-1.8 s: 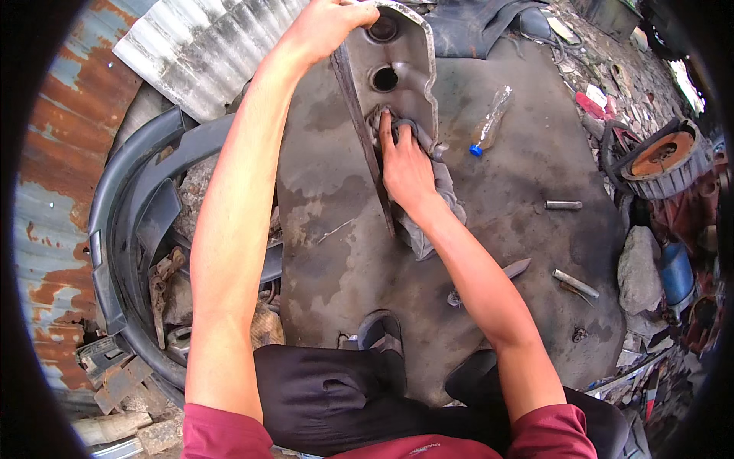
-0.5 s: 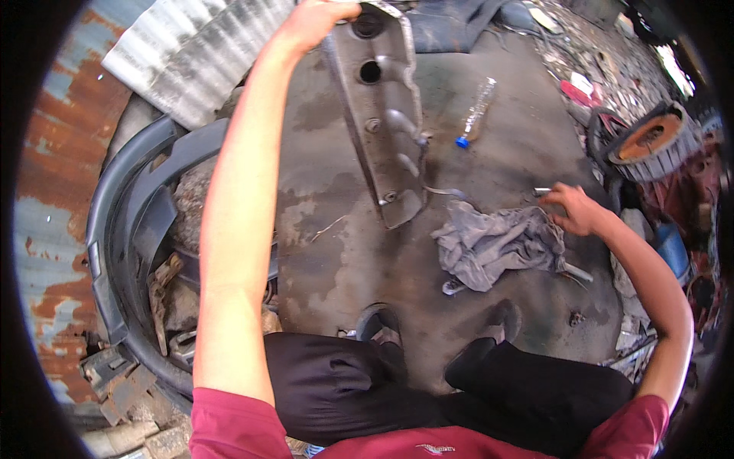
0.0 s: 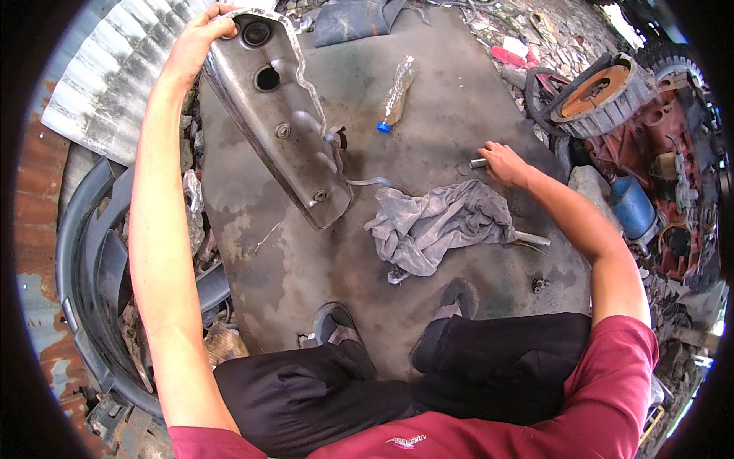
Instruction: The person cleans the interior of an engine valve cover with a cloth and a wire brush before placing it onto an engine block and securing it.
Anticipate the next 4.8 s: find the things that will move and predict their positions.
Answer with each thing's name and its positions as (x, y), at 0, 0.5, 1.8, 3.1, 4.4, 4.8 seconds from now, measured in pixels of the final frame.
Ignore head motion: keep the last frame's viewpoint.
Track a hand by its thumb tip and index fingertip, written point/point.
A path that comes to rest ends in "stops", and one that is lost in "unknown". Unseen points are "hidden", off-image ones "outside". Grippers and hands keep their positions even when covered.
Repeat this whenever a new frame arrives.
metal engine valve cover: (283, 120) (290, 125) (277, 111) stops
grey cloth rag: (436, 225) (442, 203) (426, 193) stops
wire brush: (397, 274) (397, 274) (298, 163) (299, 142) (303, 168) (300, 158)
right hand: (489, 170)/(479, 154) (452, 165)/(455, 164) (312, 189)/(323, 202) (306, 168)/(315, 175) (312, 186)/(324, 196) (309, 182)/(319, 195)

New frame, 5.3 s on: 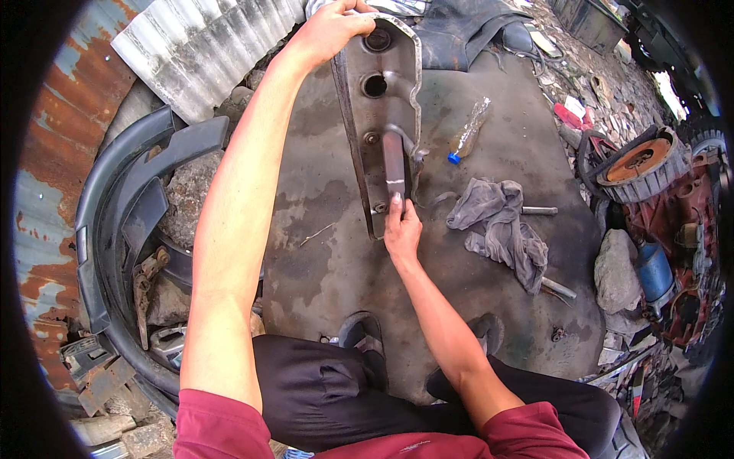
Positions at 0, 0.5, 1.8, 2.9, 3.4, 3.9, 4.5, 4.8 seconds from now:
metal engine valve cover: (380, 117) (379, 115) (380, 113) (380, 117) (397, 119) (393, 124) (379, 113) (380, 110)
grey cloth rag: (500, 225) (500, 225) (500, 225) (500, 225) (477, 203) (430, 58) (422, 119) (418, 142)
wire brush: (395, 174) (392, 184) (384, 181) (440, 258) (433, 224) stops
left hand: (366, 24)/(374, 19) (367, 22)/(368, 21) (364, 24)/(375, 18) (367, 23)/(367, 21) (411, 21)/(393, 20) outside/(401, 10) (383, 2)/(384, 9) outside/(373, 8)
right hand: (391, 198)/(392, 210) (386, 208)/(390, 217) (384, 199)/(386, 215) (461, 257)/(482, 252) (480, 181)/(489, 180) (403, 84)/(398, 72) (389, 160)/(390, 155) (379, 178)/(394, 172)

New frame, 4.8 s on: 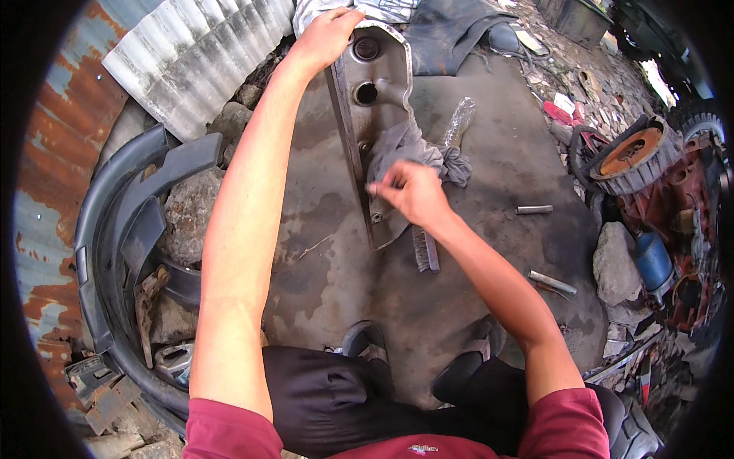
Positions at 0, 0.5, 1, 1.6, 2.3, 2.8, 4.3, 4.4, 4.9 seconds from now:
metal engine valve cover: (373, 120) (372, 123) (366, 126) (368, 126) (367, 125) (358, 127) (337, 140) stops
grey cloth rag: (411, 153) (414, 164) (413, 170) (418, 172) (427, 175) (434, 171) (509, 112) (528, 133) (489, 167)
left hand: (355, 12)/(360, 19) (349, 16)/(356, 21) (341, 17)/(349, 24) (339, 19)/(350, 26) (328, 19)/(344, 26) (315, 23)/(336, 28) (267, 40)/(287, 41) (263, 42)/(282, 44) (260, 45)/(276, 49)
right hand: (374, 188)/(389, 182) (371, 169)/(358, 147) (382, 166)/(376, 150) (370, 172)/(365, 159) (374, 199)/(366, 176) (362, 169)/(359, 166) (600, 123)/(606, 103) (625, 139)/(635, 122) (549, 149)/(525, 144)

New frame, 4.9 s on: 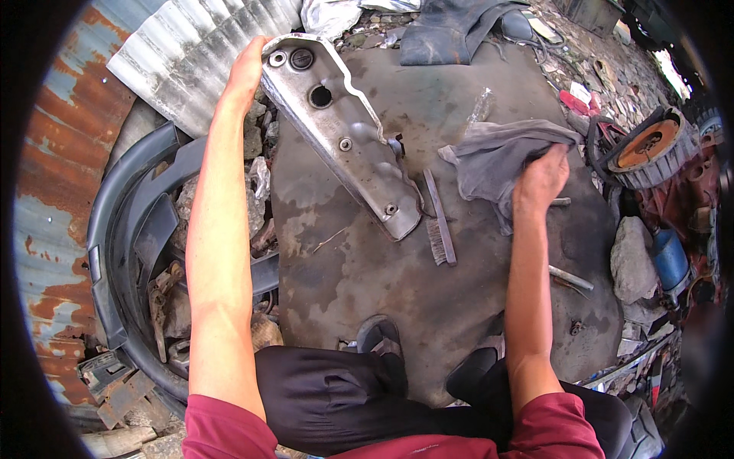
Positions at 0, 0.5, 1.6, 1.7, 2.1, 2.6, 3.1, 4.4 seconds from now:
metal engine valve cover: (342, 133) (350, 129) (359, 122) (357, 125) (357, 109) (362, 119) (372, 125) (403, 137)
grey cloth rag: (502, 158) (486, 184) (468, 101) (456, 99) (405, 124) (426, 171) (521, 132) (544, 159)
left hand: (261, 39)/(278, 42) (287, 24)/(304, 29) (318, 14)/(338, 19) (318, 14)/(339, 19) (304, 15)/(329, 22) (312, 12)/(334, 18) (328, 12)/(348, 20) (396, 7)/(395, 17)
right hand: (564, 139)/(539, 133) (413, 165)/(425, 165) (429, 118)/(404, 121) (397, 105)/(373, 110) (333, 118)/(330, 135) (382, 188)/(388, 217) outside (372, 98)/(373, 95)

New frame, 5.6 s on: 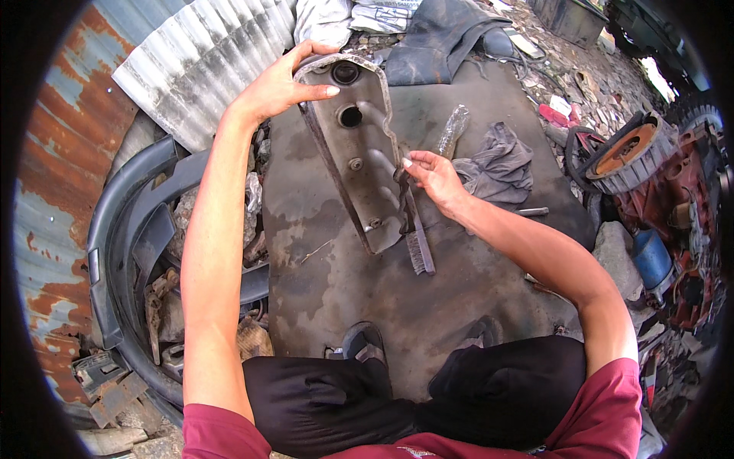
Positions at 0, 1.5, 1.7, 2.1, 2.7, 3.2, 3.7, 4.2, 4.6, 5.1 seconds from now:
dark rubber gasket strip: (401, 174) (397, 121) (390, 121) (389, 123) (389, 138) (437, 88) (446, 193) hidden hidden hidden
left hand: (338, 94)/(342, 54) (347, 92)/(347, 53) (350, 82)/(340, 57) (376, 96)/(331, 53) (378, 78)/(322, 50) (386, 67)/(332, 47) (389, 67)/(335, 46) (389, 71)/(334, 48) (391, 68)/(336, 42) (392, 60)/(340, 45)
right hand: (405, 161)/(405, 158) (395, 114)/(402, 109) (391, 116)/(394, 106) (381, 116)/(380, 106) (390, 170)/(401, 159) (424, 119)/(438, 120) (436, 188)/(450, 193) (403, 149)/(407, 137) (399, 194)/(408, 178) (405, 194)/(418, 187)

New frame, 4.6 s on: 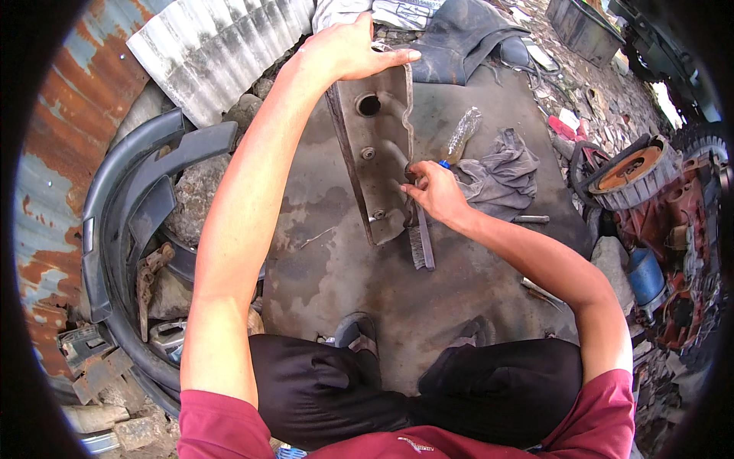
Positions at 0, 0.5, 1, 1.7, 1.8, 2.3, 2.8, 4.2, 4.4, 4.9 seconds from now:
metal engine valve cover: (375, 145) (375, 142) (377, 141) (376, 141) (377, 142) (380, 140) (382, 143) (369, 152) (306, 158) (269, 199)
left hand: (413, 62)/(359, 30) (414, 53)/(362, 33) (416, 50)/(365, 33) (411, 45)/(371, 22) (416, 46)/(373, 19) (417, 45)/(372, 21) (420, 46)/(376, 19) (388, 74)/(352, 50) (238, 89)/(260, 87) (171, 138)/(198, 133)
right hand: (403, 188)/(413, 173) (408, 188)/(422, 183) (411, 196)/(413, 187) (418, 248)/(418, 240) (417, 225)/(419, 216) (411, 209)/(415, 204) (439, 191)/(436, 187) (416, 181)/(418, 192) (408, 201)/(411, 232) (380, 209)/(378, 227)

